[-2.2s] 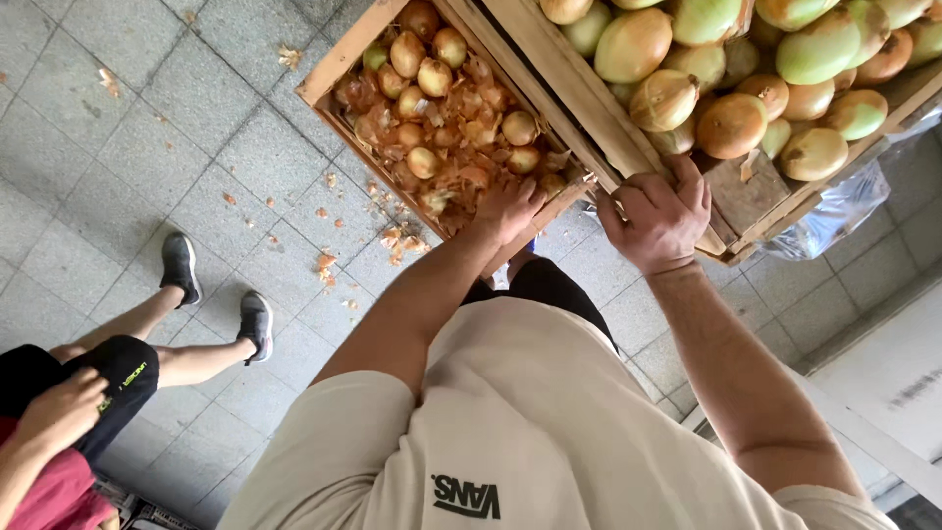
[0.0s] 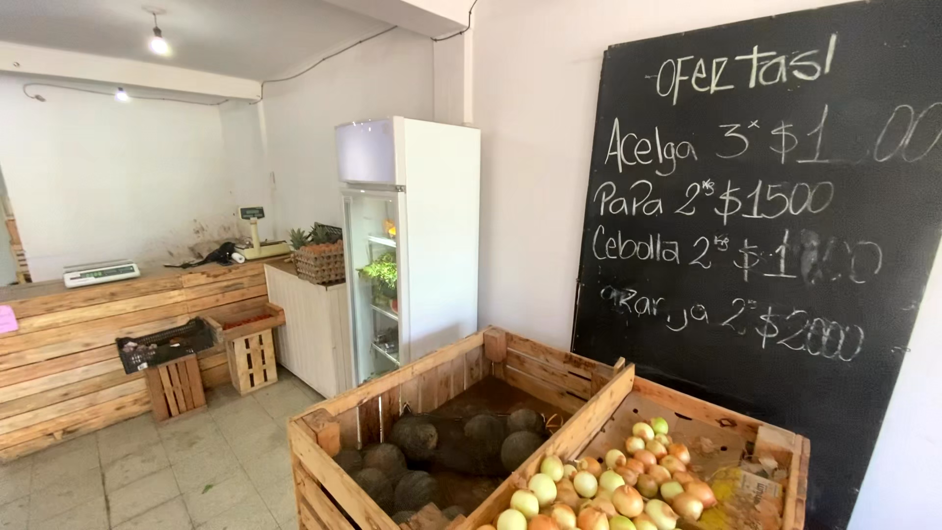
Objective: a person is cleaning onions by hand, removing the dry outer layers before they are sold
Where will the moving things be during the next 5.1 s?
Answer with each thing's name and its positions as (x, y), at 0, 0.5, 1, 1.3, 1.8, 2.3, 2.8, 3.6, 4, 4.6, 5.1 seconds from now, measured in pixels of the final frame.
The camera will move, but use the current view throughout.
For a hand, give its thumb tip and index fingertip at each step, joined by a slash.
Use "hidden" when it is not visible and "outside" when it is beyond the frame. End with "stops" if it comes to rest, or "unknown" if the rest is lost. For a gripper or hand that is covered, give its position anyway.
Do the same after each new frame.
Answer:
large golden-brown onion: hidden hidden (517, 529) (530, 365) (522, 305) (543, 312) (534, 330) (532, 506) outside outside outside

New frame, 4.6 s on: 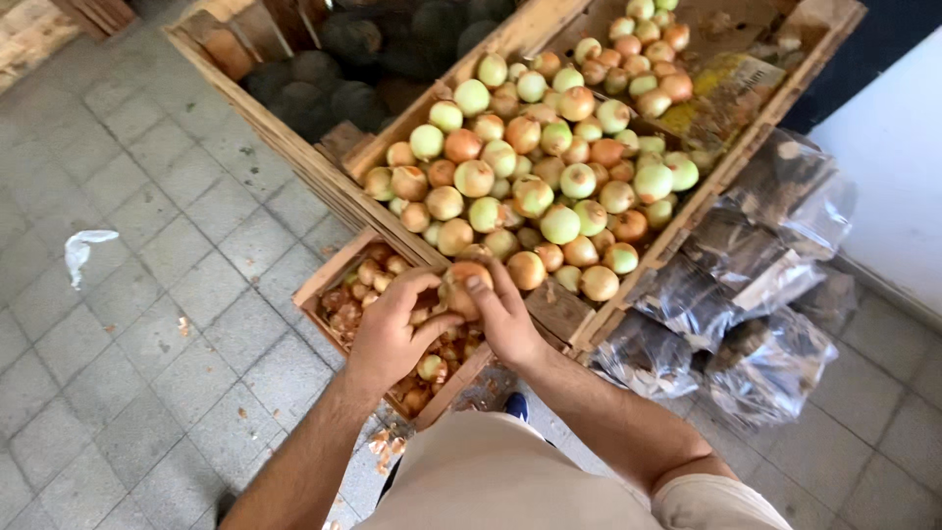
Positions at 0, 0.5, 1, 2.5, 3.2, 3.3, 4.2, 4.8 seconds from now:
large golden-brown onion: (467, 289) (625, 218) (633, 226) stops
pale green onion: hidden hidden hidden (394, 315) (404, 324) (424, 327) (438, 321) (431, 323)
left hand: (459, 314)/(436, 284) (429, 381)/(424, 367) (424, 377)/(427, 364) (369, 300)/(393, 303) (376, 324)/(387, 301) (375, 322)/(384, 311) (449, 398)/(443, 391) (426, 346)/(409, 338)
right hand: (466, 280)/(467, 250) (624, 231)/(646, 204) (530, 357)/(533, 344) (410, 313)/(410, 318) (414, 313)/(414, 299) (425, 309)/(413, 317) (456, 302)/(427, 313) (462, 292)/(407, 313)

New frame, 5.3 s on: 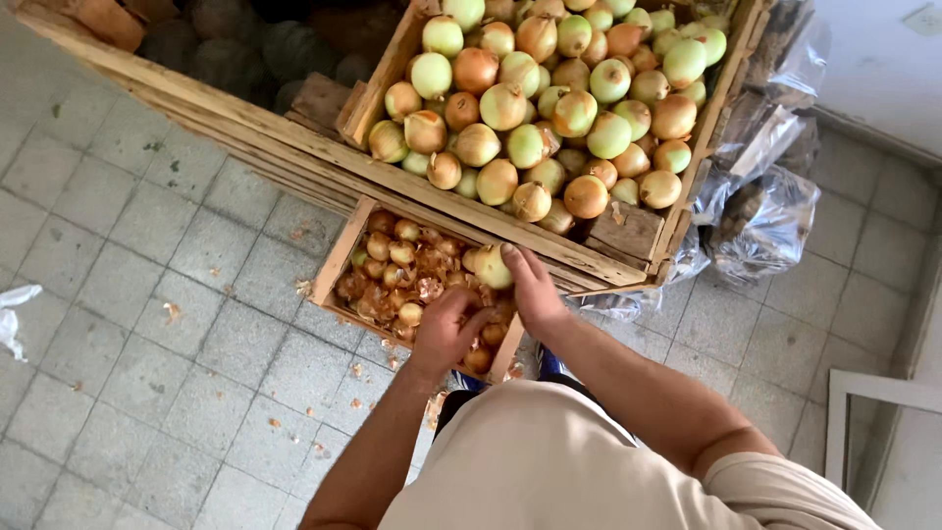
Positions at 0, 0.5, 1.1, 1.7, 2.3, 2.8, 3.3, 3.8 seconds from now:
pale green onion: (495, 266) (566, 155) stops
small pale yellow onion: hidden hidden (427, 291) (584, 205) (635, 175) stops
left hand: (495, 311)/(482, 308) (426, 320)/(416, 302) (396, 252)/(404, 268) (447, 348)/(440, 340) (434, 350)/(428, 349) (432, 331)/(427, 332) (442, 326)/(451, 334) (418, 309)/(406, 311)
right hand: (480, 240)/(488, 238) (534, 198)/(571, 155) (414, 310)/(421, 288) (573, 209)/(579, 183) (633, 214)/(649, 177) (540, 312)/(533, 304) (479, 318)/(467, 297) (446, 315)/(446, 302)

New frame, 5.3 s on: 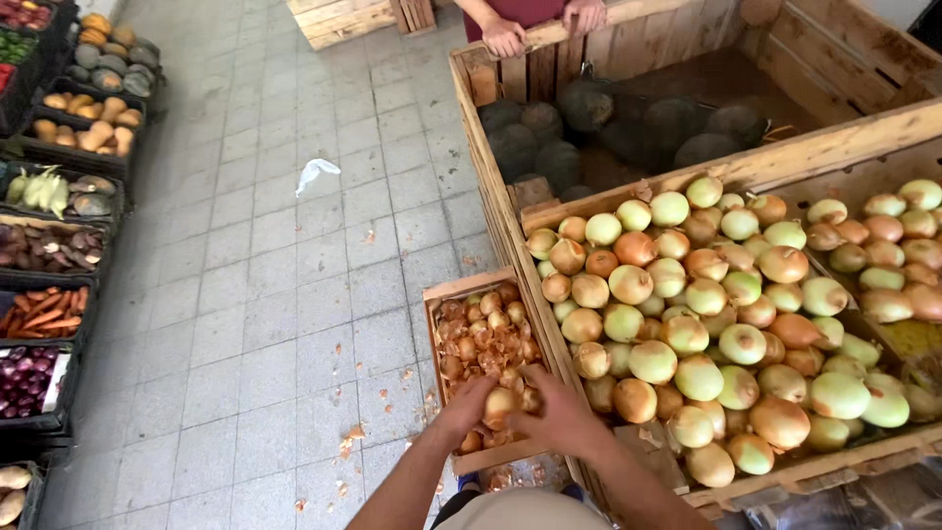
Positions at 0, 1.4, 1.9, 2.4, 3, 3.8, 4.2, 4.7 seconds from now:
large yellow-green onion: (502, 405) (477, 343) (507, 349) (547, 352) (498, 365) (470, 368) (481, 369) (484, 370)
left hand: (495, 373)/(508, 395) (485, 323)/(498, 319) (493, 353)/(500, 325) (464, 387)/(476, 381) (477, 384)/(503, 339) (440, 350)/(459, 342) (456, 354)/(455, 348) (469, 341)/(465, 342)
right hand: (504, 424)/(515, 371) (476, 361)/(508, 330) (485, 365)/(535, 347) (540, 368)/(574, 357) (531, 371)/(524, 349) (446, 388)/(505, 355) (458, 388)/(512, 359) (464, 391)/(515, 360)

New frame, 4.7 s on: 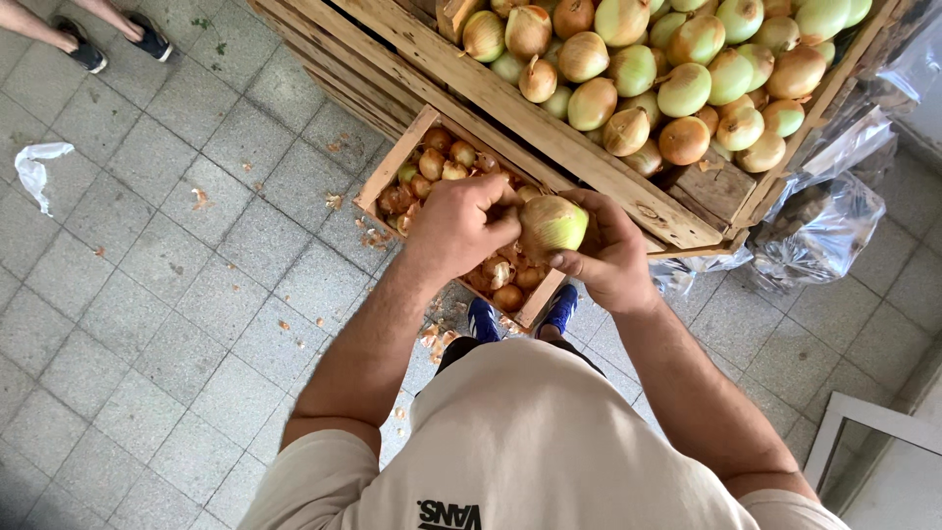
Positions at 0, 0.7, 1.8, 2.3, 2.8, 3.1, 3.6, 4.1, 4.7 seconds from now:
large yellow-green onion: (553, 227) (533, 210) (541, 228) (557, 209) (542, 232) (543, 231) (548, 213) (561, 234) (560, 239)
left hand: (521, 209)/(514, 214) (510, 198)/(517, 184) (510, 226)/(524, 204) (533, 258)/(548, 180) (541, 263)/(535, 228) (536, 249)/(529, 228) (530, 272)/(523, 229) (556, 265)/(535, 225) (554, 262)/(529, 243)
right hand: (547, 262)/(566, 193) (512, 234)/(539, 176) (520, 261)/(568, 192) (596, 177)/(544, 205) (550, 225)/(522, 196) (553, 208)/(527, 182) (571, 192)/(558, 178) (588, 188)/(541, 215) (590, 197)/(544, 211)

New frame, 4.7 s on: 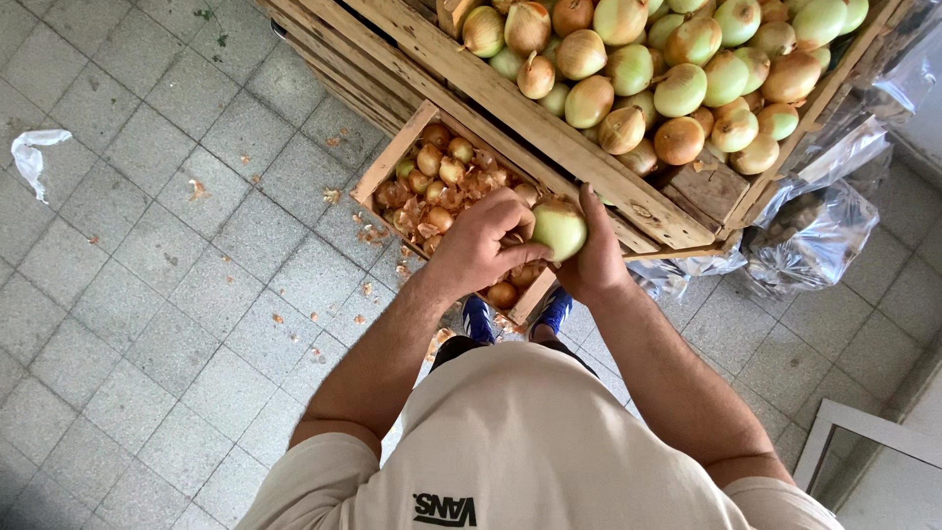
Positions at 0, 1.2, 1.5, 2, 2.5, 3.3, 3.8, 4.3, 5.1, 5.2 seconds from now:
large yellow-green onion: (556, 230) (667, 11) stops
yellow onion: hidden hidden hidden (514, 244) (516, 225) (521, 244) (675, 156) hidden hidden hidden
golden onion: hidden hidden hidden hidden hidden hidden hidden (496, 275) (523, 247) (510, 245)
left hand: (550, 254)/(525, 235) (490, 280)/(482, 262) (489, 277)/(470, 257) (484, 230)/(501, 238) (505, 219)/(469, 198) (517, 219)/(522, 216) (501, 298)/(492, 287) (513, 276)/(484, 261) (514, 243)/(488, 218) (505, 235)/(491, 214)
right hand: (588, 192)/(541, 205) (665, 31)/outside (674, 121)/(681, 92) (553, 250)/(539, 204) (515, 196)/(520, 211) (516, 196)/(518, 224) (685, 103)/(642, 129) outside (529, 273)/(504, 229) (520, 270)/(493, 228)

